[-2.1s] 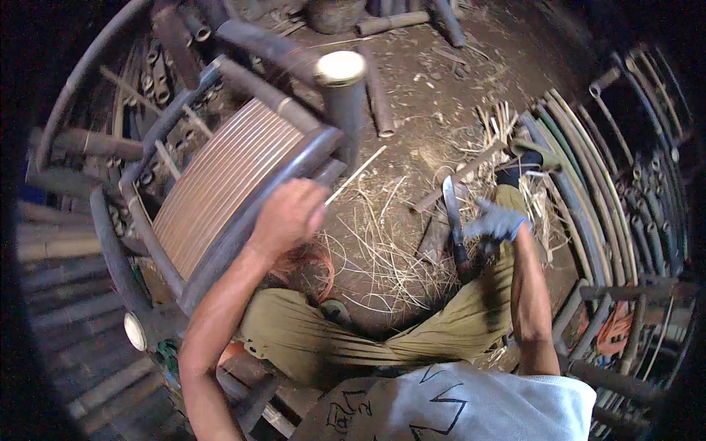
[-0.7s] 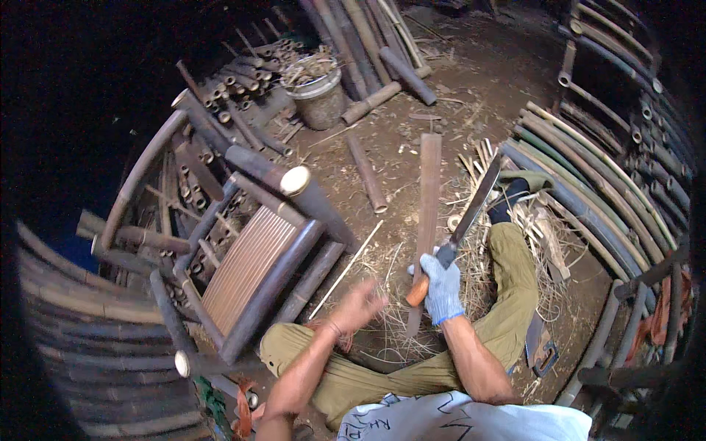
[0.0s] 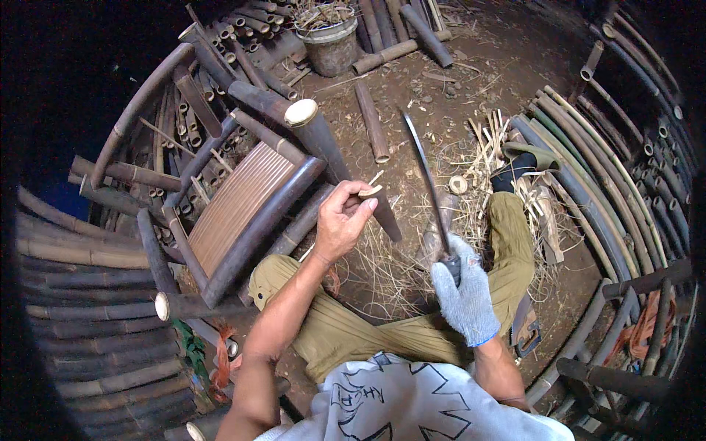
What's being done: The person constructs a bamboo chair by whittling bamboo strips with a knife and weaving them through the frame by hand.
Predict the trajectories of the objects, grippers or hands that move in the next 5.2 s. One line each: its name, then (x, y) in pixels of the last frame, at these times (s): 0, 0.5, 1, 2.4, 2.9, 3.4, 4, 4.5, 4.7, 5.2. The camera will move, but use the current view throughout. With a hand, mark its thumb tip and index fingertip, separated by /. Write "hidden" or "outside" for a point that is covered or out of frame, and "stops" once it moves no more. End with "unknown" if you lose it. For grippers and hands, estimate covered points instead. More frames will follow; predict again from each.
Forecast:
large knife with wooden handle: (434, 204) (393, 214) (395, 212) (419, 202) (419, 216) (435, 240) (398, 202) (396, 206) (408, 194) (416, 181)
flat brown bamboo slat: (384, 214) (393, 224) (395, 227) (395, 204) (390, 200) (364, 166) (394, 216) (397, 219) (401, 209) (392, 194)
left hand: (377, 202)/(370, 186) (388, 225)/(387, 212) (393, 228)/(390, 213) (397, 167)/(395, 157) (389, 164)/(386, 150) (343, 138)/(335, 121) (390, 210)/(385, 196) (390, 210)/(385, 195) (402, 155)/(390, 117) (451, 142)/(433, 118)
right hand: (435, 267)/(449, 242) (406, 267)/(420, 254) (410, 268)/(423, 261) (422, 226)/(434, 227) (426, 235)/(441, 228) (433, 260)/(440, 263) (406, 254)/(420, 245) (407, 255)/(422, 255) (415, 244)/(429, 247) (421, 209)/(439, 203)

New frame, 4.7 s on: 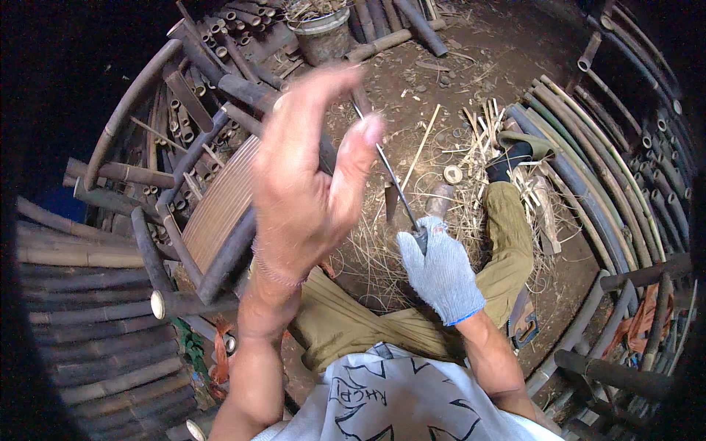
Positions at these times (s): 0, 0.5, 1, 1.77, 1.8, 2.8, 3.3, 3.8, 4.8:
large knife with wooden handle: (396, 185) (404, 171) (390, 201) (437, 155) (429, 156) (455, 119) (352, 217) (389, 152) (353, 208)
flat brown bamboo slat: (390, 201) (380, 186) (366, 189) (366, 192) (368, 186) (387, 221) (352, 155) (376, 184) (358, 158)
split bamboo strip: hidden (392, 184) (401, 165) (431, 153) stops
left hand: (385, 145)/(371, 105) (441, 130)/(421, 105) (417, 130)/(399, 93) (325, 259)/(333, 265) (331, 256)/(339, 259) (330, 328)/(336, 311) (343, 233)/(356, 220) (351, 293)/(354, 269) (331, 239)/(348, 243)
right hand: (405, 237)/(419, 240) (410, 200)/(429, 193) (409, 231)/(422, 230) (443, 199)/(455, 181) (438, 199)/(450, 179) (469, 143)/(483, 161) (379, 243)/(401, 234) (404, 186)/(424, 191) (387, 233)/(412, 224)

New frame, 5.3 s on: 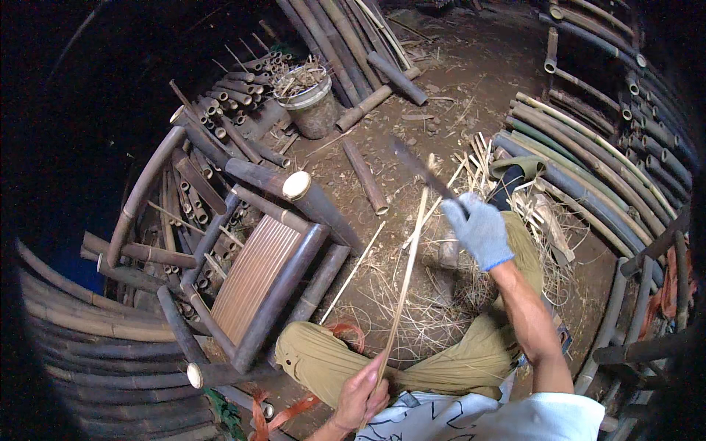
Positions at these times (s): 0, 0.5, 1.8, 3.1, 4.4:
large knife with wooden handle: (428, 176) (364, 281) (425, 232) (430, 189) (409, 207)
flat brown bamboo slat: (404, 292) (376, 227) (373, 326) (370, 304) (372, 266)
left hand: (373, 372)/(386, 352) (371, 298)/(380, 284) (396, 297)/(382, 276) (357, 365)/(371, 369) (366, 333)/(376, 318)
right hand: (444, 207)/(461, 212) (397, 297)/(417, 285) (404, 252)/(408, 266) (440, 227)/(453, 232) (422, 248)/(435, 243)

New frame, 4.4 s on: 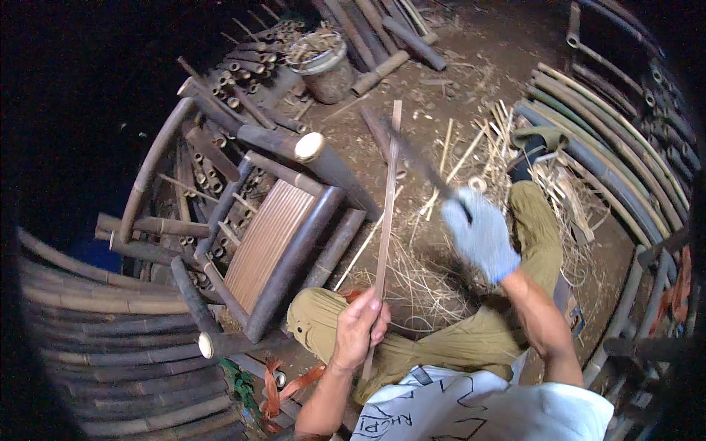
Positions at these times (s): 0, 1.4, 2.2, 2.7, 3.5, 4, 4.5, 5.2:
large knife with wooden handle: (425, 169) (399, 221) (390, 248) (442, 208) (378, 249) (436, 171) (382, 260) (475, 189)
flat brown bamboo slat: (385, 232) (393, 238) (396, 231) (256, 257) (379, 226) (401, 266) (390, 229) (322, 203)
left hand: (377, 302)/(388, 287) (384, 311)/(384, 295) (382, 317)/(382, 291) (347, 273)/(342, 268) (372, 288)/(376, 278) (378, 334)/(380, 318) (379, 310)/(375, 285) (300, 291)/(304, 285)
right hand: (438, 213)/(452, 208) (422, 244)/(444, 236) (418, 266)/(438, 255) (433, 239)/(436, 251) (407, 265)/(430, 255) (456, 198)/(472, 204) (409, 277)/(433, 265) (475, 213)/(485, 211)

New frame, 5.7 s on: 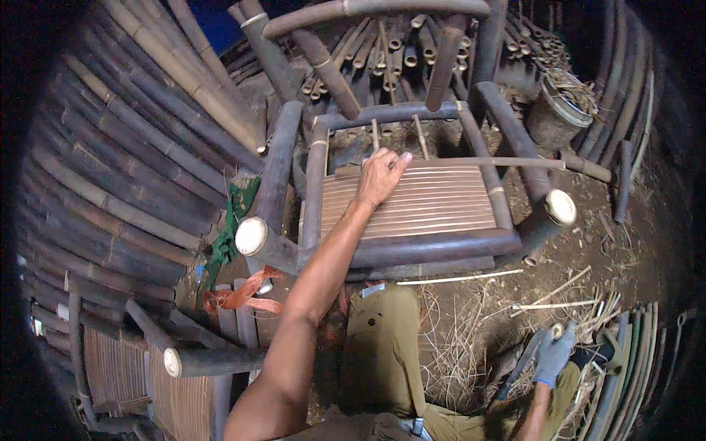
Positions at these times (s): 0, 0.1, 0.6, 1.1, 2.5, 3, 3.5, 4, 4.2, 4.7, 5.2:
flat brown bamboo slat: (463, 162) (452, 152) (418, 146) (400, 148) (401, 157) (399, 162) (390, 162) stops
thin orange cord: hidden hidden hidden (529, 172) (527, 174) (465, 157) (485, 127) (449, 174) (438, 168) (474, 153) (477, 151)
left hand: (411, 159)/(397, 169) (404, 153)/(394, 164) (385, 153)/(374, 165) (420, 154)/(437, 136) (433, 164)/(434, 150) (437, 185)/(421, 169) (430, 160)/(426, 164) (429, 174)/(431, 172) (429, 165)/(431, 170) (429, 151)/(429, 156) (422, 169)/(422, 174)
right hand: (553, 332)/(573, 321) (582, 294)/(601, 280) (563, 190)/(575, 167) (557, 195)/(570, 174) (557, 197)/(568, 185) (474, 168)/(479, 140) (530, 71)/(528, 66) (446, 177)/(443, 175) (439, 164)/(438, 155) (542, 126)/(542, 132) (546, 138)/(545, 121)

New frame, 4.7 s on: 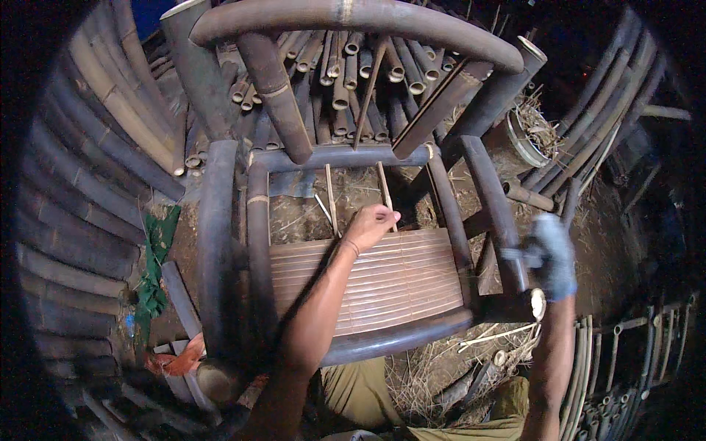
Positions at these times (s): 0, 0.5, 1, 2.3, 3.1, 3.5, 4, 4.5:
thin orange cord: (452, 228) (454, 221) (424, 237) hidden hidden hidden (401, 265) (401, 265)
thin orange cord: hidden hidden hidden (471, 287) (347, 225) (343, 230) (497, 254) (350, 240)
left hand: (396, 215)/(393, 216) (383, 229)/(379, 230) (395, 233)/(386, 238) (417, 280)/(418, 278) (335, 227)/(333, 226) (344, 221)/(345, 227) (331, 223)/(331, 228) (341, 237)/(343, 235)
right hand: (542, 228)/(536, 228) (537, 233)/(540, 212) (457, 235)/(454, 239) (548, 261)/(572, 229) (361, 234)/(365, 232) (339, 239)/(349, 231) (621, 254)/(624, 251) (360, 247)/(372, 241)

